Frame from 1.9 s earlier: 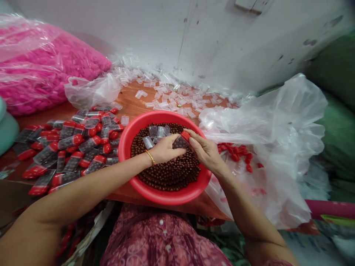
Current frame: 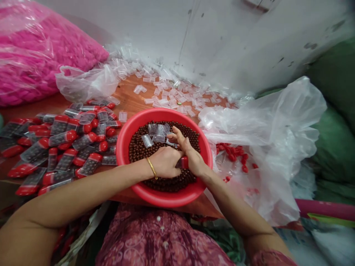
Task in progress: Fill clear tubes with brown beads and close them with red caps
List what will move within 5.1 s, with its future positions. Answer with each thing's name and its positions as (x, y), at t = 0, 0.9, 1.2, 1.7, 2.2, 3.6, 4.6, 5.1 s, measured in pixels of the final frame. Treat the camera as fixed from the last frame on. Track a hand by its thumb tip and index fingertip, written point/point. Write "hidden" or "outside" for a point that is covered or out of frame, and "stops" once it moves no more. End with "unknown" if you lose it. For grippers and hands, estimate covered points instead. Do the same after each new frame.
clear plastic tube: (147, 140) (147, 140) (149, 143) (165, 147) (183, 151) (182, 143) (182, 147) (180, 151)
red cap: hidden hidden hidden hidden (225, 148) (196, 139) (188, 134) (185, 140)
left hand: (178, 168)/(180, 164) (111, 118)/(105, 110) (147, 140)/(147, 141) (167, 160)/(164, 164) (185, 159)/(188, 154) (186, 153)/(186, 152) (183, 155)/(182, 155) (186, 158)/(183, 156)
right hand: (187, 137)/(172, 125) (229, 157)/(230, 157) (221, 159)/(220, 160) (227, 156)/(225, 155) (216, 153)/(210, 149) (186, 146)/(187, 145) (189, 144)/(182, 132) (190, 153)/(182, 135)

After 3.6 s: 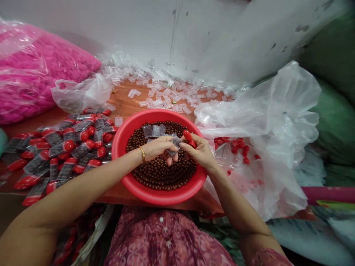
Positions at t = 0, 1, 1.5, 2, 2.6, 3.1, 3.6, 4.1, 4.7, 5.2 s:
clear plastic tube: (175, 142) (177, 146) (175, 150) (176, 143) (171, 142) hidden hidden hidden hidden hidden
red cap: (187, 136) (179, 132) (176, 139) (182, 139) (177, 136) hidden hidden hidden hidden hidden
clear plastic tube: (154, 141) (154, 141) (154, 141) (154, 141) (154, 141) (154, 141) (154, 141) (155, 142) (167, 144) (178, 146)
left hand: (179, 151)/(179, 150) (177, 153)/(177, 153) (180, 156)/(177, 154) (184, 145)/(179, 149) (184, 144)/(183, 138) unknown
right hand: (178, 144)/(180, 143) (180, 142)/(174, 131) (181, 150)/(174, 134) (173, 152)/(179, 124) (166, 154)/(172, 131) (228, 171)/(225, 160) (230, 162)/(225, 160) (218, 164)/(219, 167) (219, 167)/(216, 166) (242, 159)/(236, 159)

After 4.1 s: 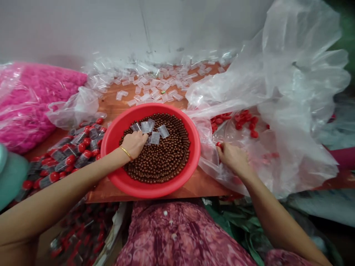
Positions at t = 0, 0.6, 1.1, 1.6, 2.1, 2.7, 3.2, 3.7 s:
clear plastic tube: (146, 139) (157, 139) (167, 138) (162, 142) (162, 139) (161, 138) (161, 137) (164, 144)
red cap: hidden hidden (240, 132) (177, 128) (166, 134) (162, 130) (160, 131) (164, 142)
left hand: (143, 142)/(144, 140) (159, 152)/(159, 154) (175, 145)/(171, 142) (169, 148)/(167, 145) (167, 148)/(165, 147) (166, 147)/(163, 142) (165, 143)/(162, 139) (168, 152)/(165, 149)
right hand: (218, 146)/(221, 149) (219, 149)/(217, 148) (236, 137)/(232, 137) (178, 135)/(174, 131) (161, 142)/(165, 137) (162, 135)/(165, 133) (168, 137)/(157, 127) (169, 141)/(160, 139)

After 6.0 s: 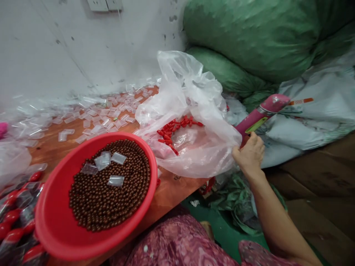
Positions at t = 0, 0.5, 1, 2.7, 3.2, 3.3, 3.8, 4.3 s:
clear plastic tube: (116, 180) (116, 180) (116, 180) hidden (118, 167) (115, 168) (116, 170) (104, 162)
red cap: hidden hidden hidden (195, 141) (163, 151) (158, 151) (133, 156) (132, 179)
right hand: (236, 145)/(247, 133) (161, 137)/(163, 130) (182, 137)/(182, 130) (190, 142)/(194, 140) (163, 151)/(161, 153) (153, 156)/(156, 153) (127, 166)/(131, 158) (133, 176)/(137, 176)

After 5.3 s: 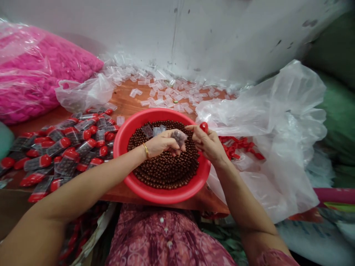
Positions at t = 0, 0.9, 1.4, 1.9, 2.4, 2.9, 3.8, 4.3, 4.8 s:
clear plastic tube: (179, 137) (180, 141) (177, 144) (182, 150) (179, 143) (176, 148) (178, 159) hidden hidden
red cap: hidden (187, 136) (183, 139) (182, 140) (183, 137) (181, 147) (183, 159) (150, 133) hidden
left hand: (179, 148)/(184, 141) (187, 151)/(185, 145) (182, 152)/(182, 149) (190, 162)/(184, 159) (191, 154)/(183, 150) (178, 158)/(179, 154) (179, 165)/(179, 161) (166, 143)/(163, 141) unknown

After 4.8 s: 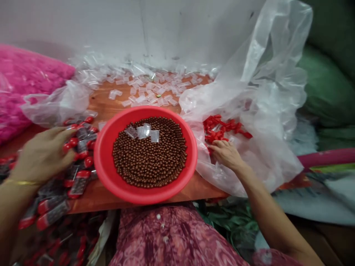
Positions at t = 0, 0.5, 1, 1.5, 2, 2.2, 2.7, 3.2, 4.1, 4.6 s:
clear plastic tube: (155, 136) (154, 135) (158, 129) (153, 147) (160, 146) (154, 148) (162, 143) (158, 136) (161, 142) (159, 150)
red cap: hidden hidden hidden hidden (239, 148) (238, 149) (243, 147) (215, 138) (164, 135) (163, 147)
right hand: (213, 151)/(207, 148) (220, 146)/(217, 146) (219, 146)/(215, 144) (206, 146)/(205, 142) (234, 147)/(236, 146) (244, 147)/(245, 147) (241, 147)/(234, 148) (217, 141)/(209, 140) (167, 139)/(158, 131) (167, 154)/(157, 139)

